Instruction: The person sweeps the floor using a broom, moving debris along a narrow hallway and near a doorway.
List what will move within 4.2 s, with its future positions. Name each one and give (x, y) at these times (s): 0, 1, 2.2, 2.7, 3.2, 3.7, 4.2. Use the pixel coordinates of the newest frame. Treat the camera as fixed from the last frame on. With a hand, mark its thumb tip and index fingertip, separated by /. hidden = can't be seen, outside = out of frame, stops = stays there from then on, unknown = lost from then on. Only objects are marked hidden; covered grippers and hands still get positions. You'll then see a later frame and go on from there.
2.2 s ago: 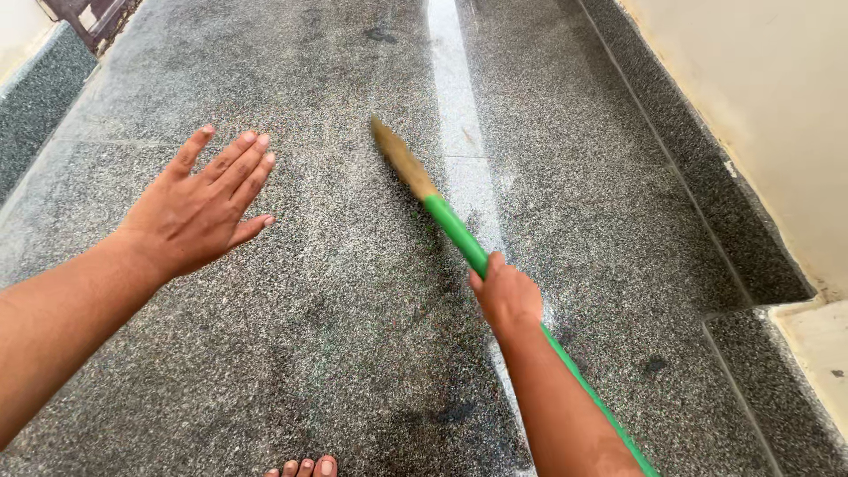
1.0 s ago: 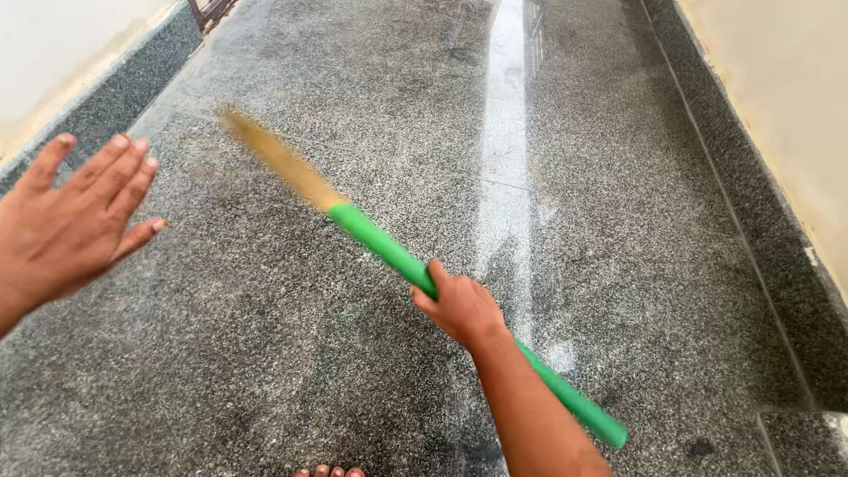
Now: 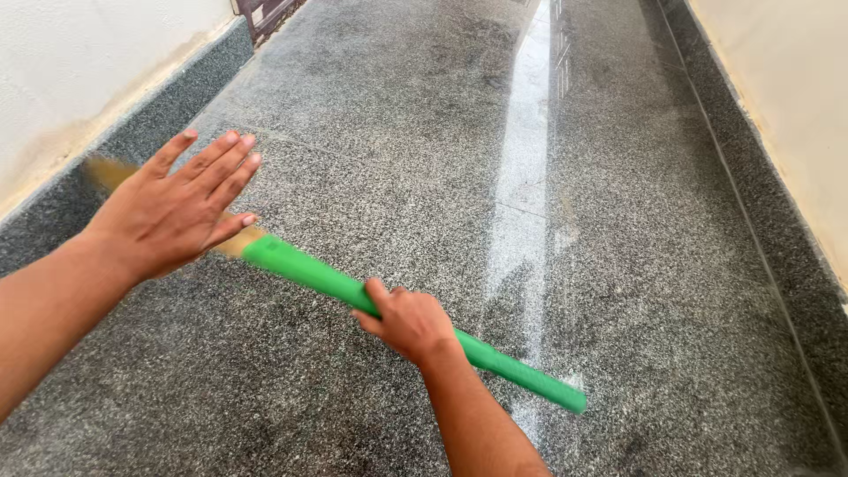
grass broom with green handle: (302, 269) (374, 245) (600, 321) (674, 364) (546, 225) (463, 151) (399, 89)
left hand: (246, 221)/(257, 155) (296, 232)/(304, 166) (320, 253)/(334, 190) (372, 255)/(388, 194) (470, 275)/(472, 216) (459, 216)/(441, 212) (379, 131)/(354, 127)
right hand: (357, 304)/(386, 291) (406, 299)/(432, 296) (623, 386)/(643, 396) (637, 373)/(622, 392) (515, 264)/(512, 284) (511, 200)/(492, 222) (559, 125)/(565, 118)

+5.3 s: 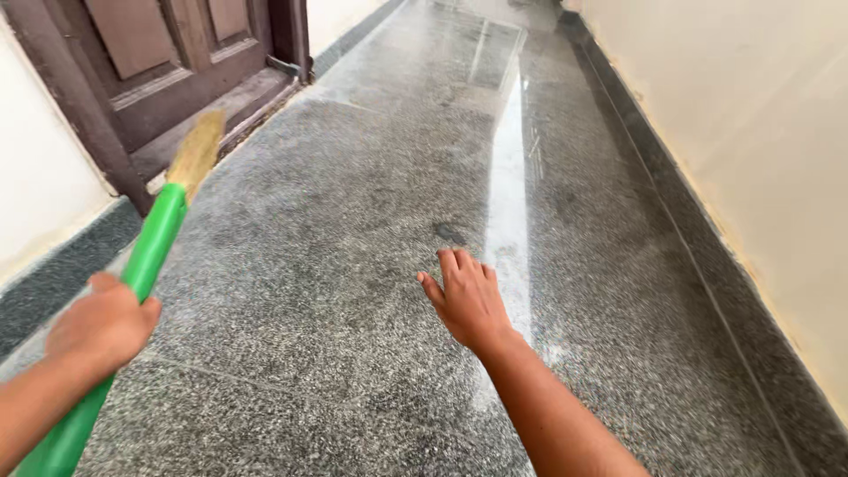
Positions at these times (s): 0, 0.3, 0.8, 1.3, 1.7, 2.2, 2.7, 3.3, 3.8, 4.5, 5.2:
grass broom with green handle: (156, 236) (97, 312) (177, 316) (112, 322) (234, 303) (113, 384) (216, 341) outside (141, 335) (249, 255) (244, 288)
left hand: (154, 300)/(105, 299) (78, 376)/(31, 382) (144, 374)/(122, 364) (124, 390)/(83, 370) (200, 374)/(190, 349) outside/(55, 455) (175, 460)/(152, 428) outside (119, 438)/(91, 413) (241, 311)/(222, 326) (226, 335)/(219, 317)
right hand: (422, 275)/(441, 253) (399, 279)/(420, 258) (373, 290)/(394, 264) (378, 291)/(397, 266) (404, 299)/(425, 278) (384, 292)/(401, 272) (385, 299)/(400, 272) (375, 298)/(388, 271) (375, 293)/(389, 265) (419, 297)/(429, 270) (464, 308)/(475, 280)

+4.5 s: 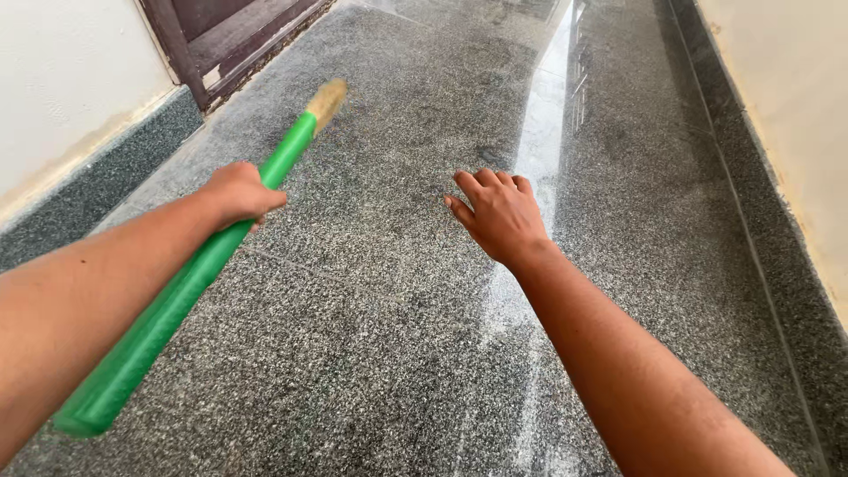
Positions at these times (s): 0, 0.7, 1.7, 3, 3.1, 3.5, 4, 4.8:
grass broom with green handle: (286, 152) (278, 189) (259, 173) (363, 190) (355, 188) (366, 153) (455, 201) (553, 227)
left hand: (278, 204)/(260, 216) (262, 230)/(255, 213) (254, 219)/(241, 226) (323, 244)/(306, 228) (317, 244)/(297, 230) (352, 240)/(327, 243) (310, 190)/(285, 151) (336, 214)/(335, 166)
right hand: (447, 202)/(459, 180) (489, 218)/(502, 195) (499, 219)/(513, 201) (508, 224)/(521, 205) (508, 222)/(522, 205) (415, 174)/(428, 184) (473, 240)/(494, 227) (567, 265)/(589, 262)

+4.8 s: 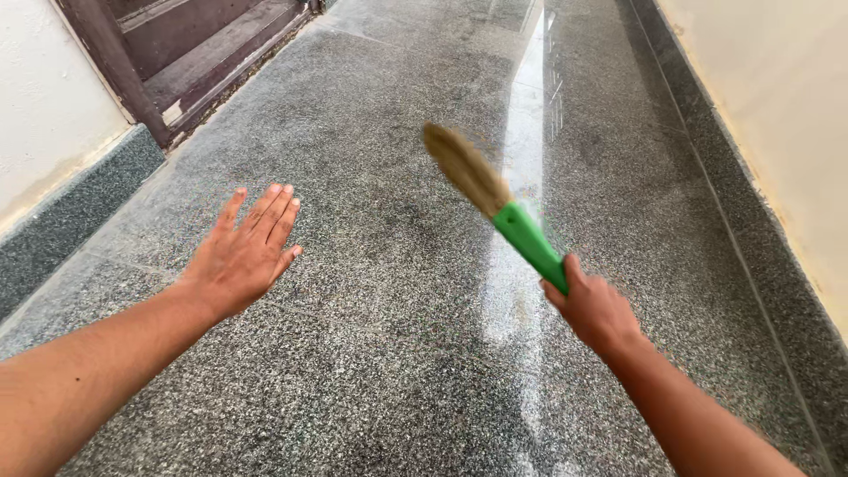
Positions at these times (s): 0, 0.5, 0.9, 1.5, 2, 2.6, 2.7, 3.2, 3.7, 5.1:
grass broom with green handle: (533, 242) (604, 384) (633, 314) (709, 378) (656, 265) (524, 401) (525, 358) (519, 293) (532, 343) (617, 292)
left hand: (298, 252)/(294, 201) (363, 281)/(372, 228) (401, 294)/(412, 241) (477, 326)/(485, 273) (561, 344)/(555, 301) (444, 386)/(433, 355) (454, 367)/(440, 344) (440, 318)/(415, 297) (458, 361)/(442, 344) (555, 334)/(521, 317)
right hand: (550, 282)/(573, 276) (626, 421)/(639, 415) (650, 360)/(678, 363) (710, 417)/(737, 430) (673, 265)/(654, 281) outside outside (752, 407)/(802, 375) (758, 427)/(804, 375) outside

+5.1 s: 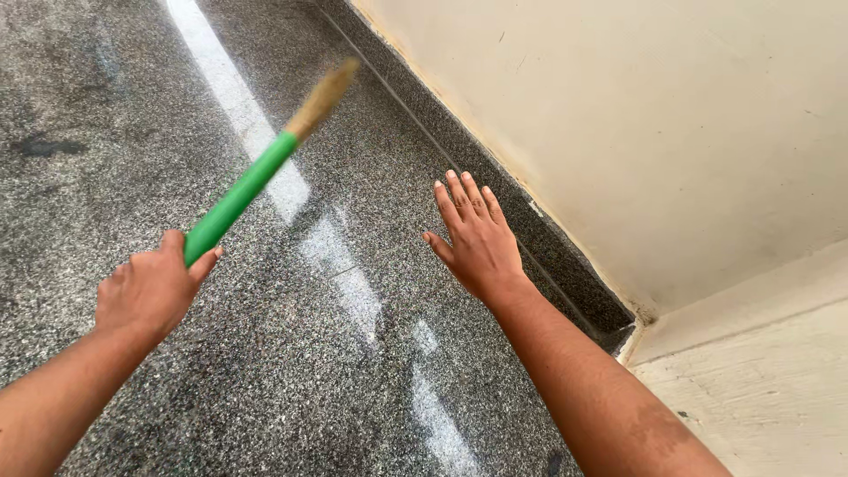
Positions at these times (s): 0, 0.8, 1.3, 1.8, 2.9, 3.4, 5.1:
grass broom with green handle: (252, 182) (349, 244) (251, 195) (308, 229) (246, 283) outside outside
left hand: (215, 255)/(179, 260) (317, 294)/(292, 286) (212, 272)/(181, 277) (277, 273)/(254, 266) (181, 345)/(147, 336) outside outside
right hand: (424, 236)/(438, 185) (421, 239)/(432, 191) (399, 234)/(411, 186) (353, 216)/(361, 168) (328, 219)/(339, 172) (324, 224)/(332, 184) (263, 238)/(268, 194)

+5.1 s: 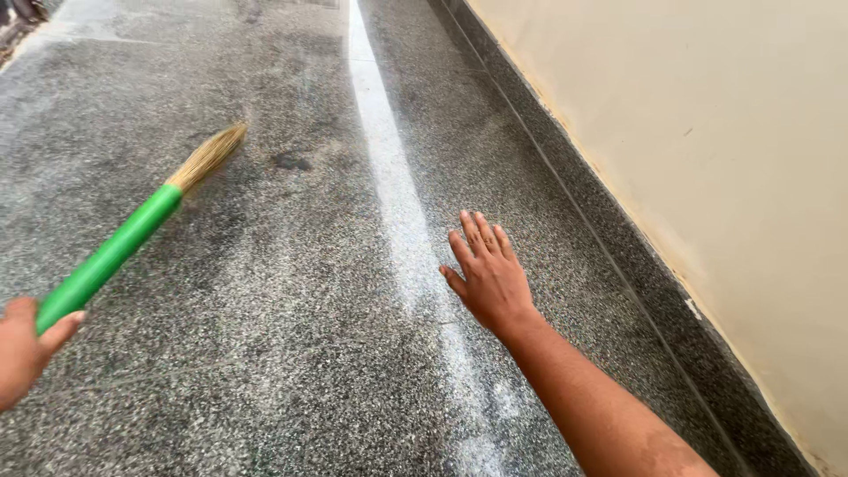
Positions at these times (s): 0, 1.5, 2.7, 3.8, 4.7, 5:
grass broom with green handle: (129, 236) (205, 102) (222, 155) (176, 112) (246, 112) (204, 151)
left hand: (80, 307)/(35, 322) outside (46, 145)/(20, 93) (23, 148)/outside (35, 148)/(4, 97) (43, 160)/(14, 103)
right hand: (441, 268)/(452, 231) (262, 130)/(267, 103) (254, 177)/(262, 162) (213, 154)/(211, 132) (262, 148)/(272, 134) (263, 166)/(266, 147)

